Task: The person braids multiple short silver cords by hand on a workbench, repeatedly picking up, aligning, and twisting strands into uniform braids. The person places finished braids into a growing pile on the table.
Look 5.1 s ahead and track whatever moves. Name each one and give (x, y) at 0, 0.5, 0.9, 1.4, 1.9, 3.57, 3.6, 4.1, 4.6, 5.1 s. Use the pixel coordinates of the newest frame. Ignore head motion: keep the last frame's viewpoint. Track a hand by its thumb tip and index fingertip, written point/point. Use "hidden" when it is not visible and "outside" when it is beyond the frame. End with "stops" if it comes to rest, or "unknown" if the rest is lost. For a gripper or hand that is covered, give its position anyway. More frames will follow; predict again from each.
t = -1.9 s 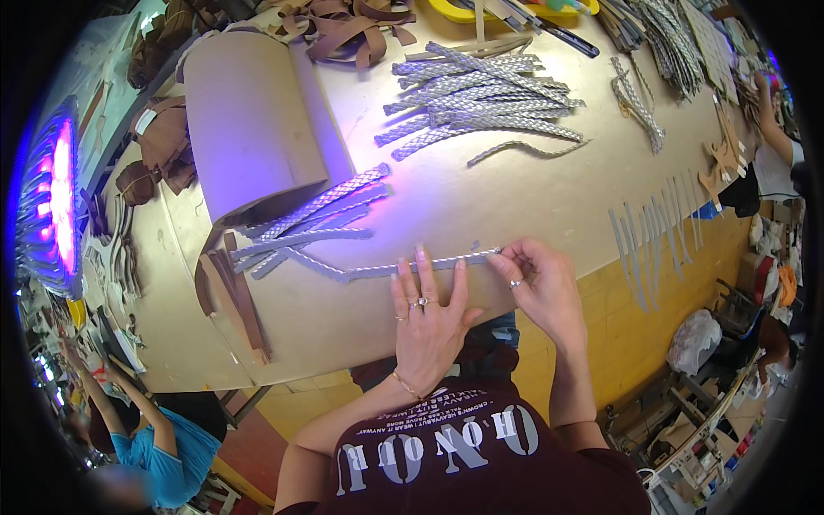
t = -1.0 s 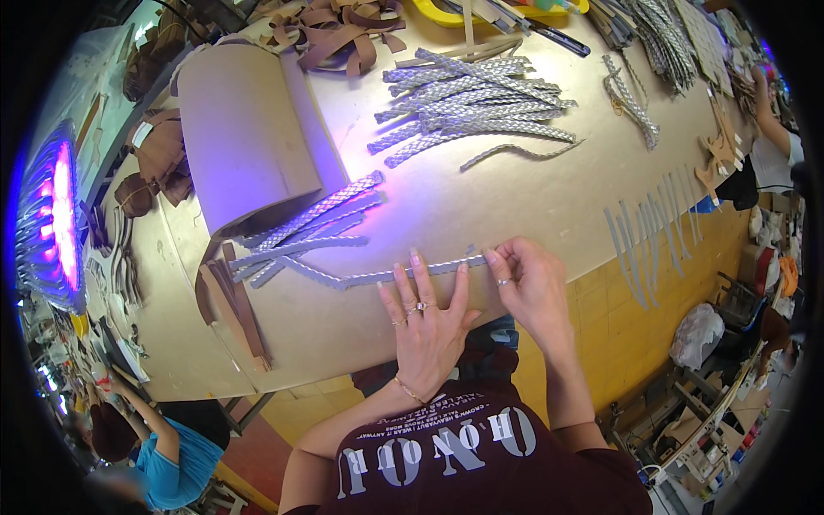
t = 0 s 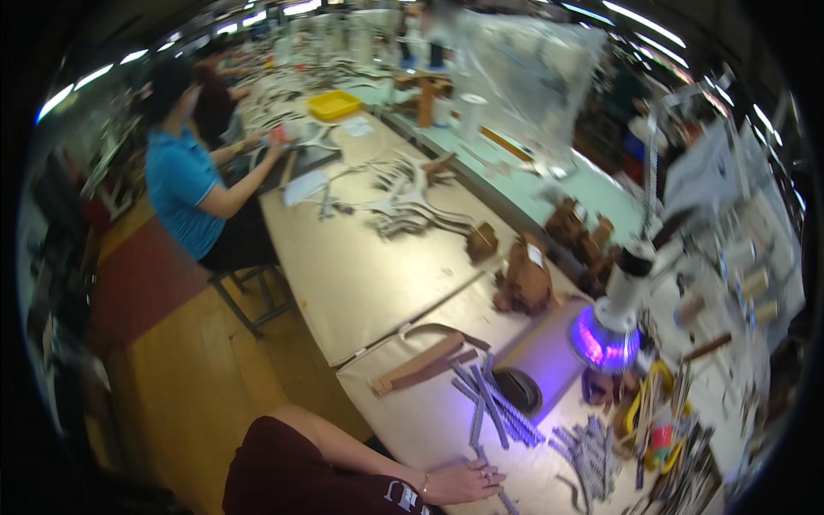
silver braided strip with grey backing: (497, 487) (523, 469) (500, 405) (508, 457) (495, 474) hidden hidden hidden hidden (486, 385)
silver braided strip: hidden hidden hidden hidden hidden (588, 458) (589, 458) (504, 501) outside (500, 485)
left hand: (476, 493)/(501, 483) (509, 473)/(514, 466) (488, 413)/(494, 403) (488, 455)/(497, 450) (486, 465)/(493, 464) (578, 474)/(577, 469) (580, 476)/(578, 471) (491, 490)/(496, 483) outside/(506, 498) (457, 496)/(485, 468)
right hand: (515, 508)/(529, 508) (565, 495)/(569, 484) (534, 472)/(542, 463) (536, 465)/(539, 456) (526, 478)/(520, 478) outside outside outside outside (508, 492)/(508, 495)

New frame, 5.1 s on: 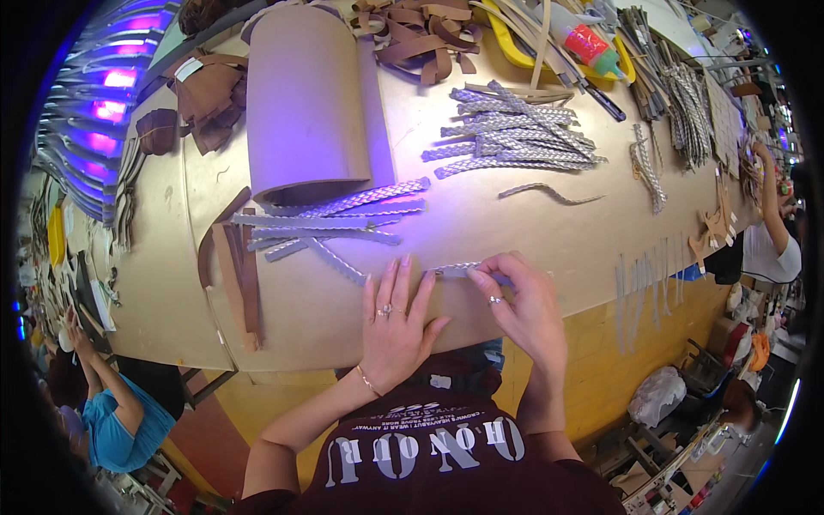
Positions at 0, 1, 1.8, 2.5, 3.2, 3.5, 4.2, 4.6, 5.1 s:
silver braided strip: (463, 269) (507, 250) (500, 251) (497, 253) (499, 254) (498, 255) (499, 256) (497, 257) (452, 267)
thin grey backing strip: hidden (530, 296) (503, 260) (502, 264) (503, 268) (503, 268) (505, 263) (501, 263) (449, 272)
left hand: (444, 318)/(427, 271) (448, 274)/(444, 265) (454, 322)/(456, 283) (444, 308)/(437, 268) (442, 302)/(434, 263) (440, 302)/(434, 263) (476, 317)/(450, 258) (477, 317)/(459, 259) (451, 326)/(427, 269)
right hand: (478, 274)/(484, 271) (504, 299)/(508, 295) (466, 262)/(472, 260) (461, 260)/(466, 259) (472, 264)/(482, 264) (473, 262)/(480, 263) (492, 262)/(500, 261) (492, 262)/(499, 261) (441, 271)/(452, 271)

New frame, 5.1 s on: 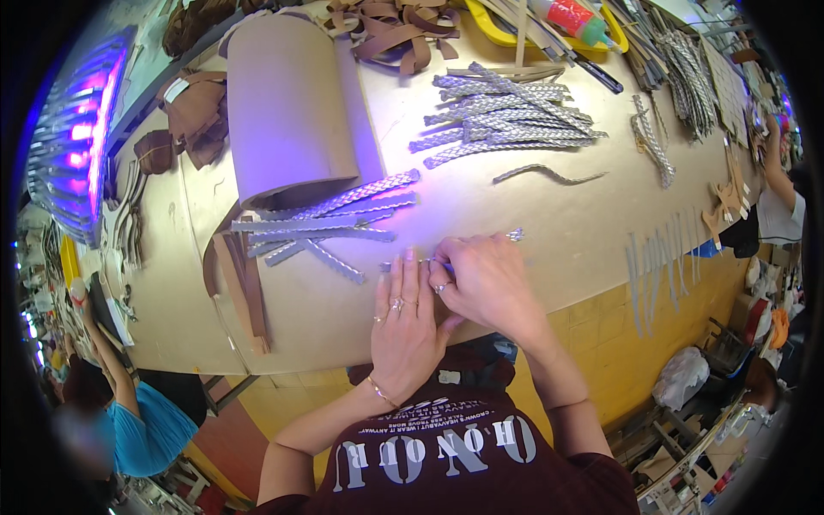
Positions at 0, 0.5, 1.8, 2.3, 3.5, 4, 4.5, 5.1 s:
silver braided strip: (451, 257) (455, 258) (453, 259) (455, 259) (452, 261) (451, 261) (450, 266) (481, 234)
thin grey backing strip: (448, 263) (456, 262) (453, 263) (456, 262) (453, 264) (452, 263) (466, 250) (482, 236)
left hand: (454, 317)/(425, 261) (458, 314)/(423, 261) (471, 311)/(447, 259) (491, 305)/(464, 254) unknown
right hand: (439, 262)/(451, 261) (468, 257)/(481, 258) (485, 257)/(495, 252) (501, 249)/(514, 248) (513, 235)/(523, 242) (520, 232)/(532, 235) (501, 290)/(499, 255) (522, 242)/(543, 205)

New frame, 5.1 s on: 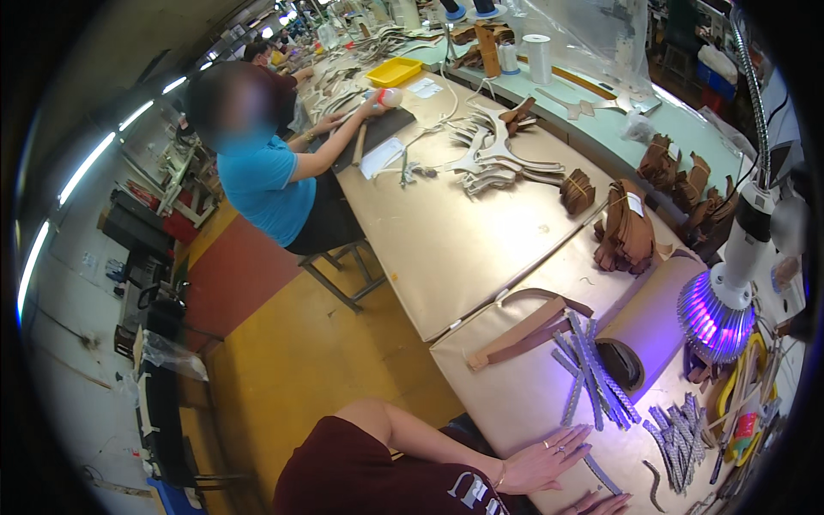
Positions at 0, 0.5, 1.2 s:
silver braided strip: (595, 469) (573, 474) (593, 398)
thin grey backing strip: (594, 470) (572, 475) (592, 398)
left hand: (557, 490)/(588, 441) (564, 482)/(576, 478) (574, 436)/(591, 435)
right hand: (594, 495)/(623, 492) (602, 504)/(613, 501) (664, 459)/(677, 447)

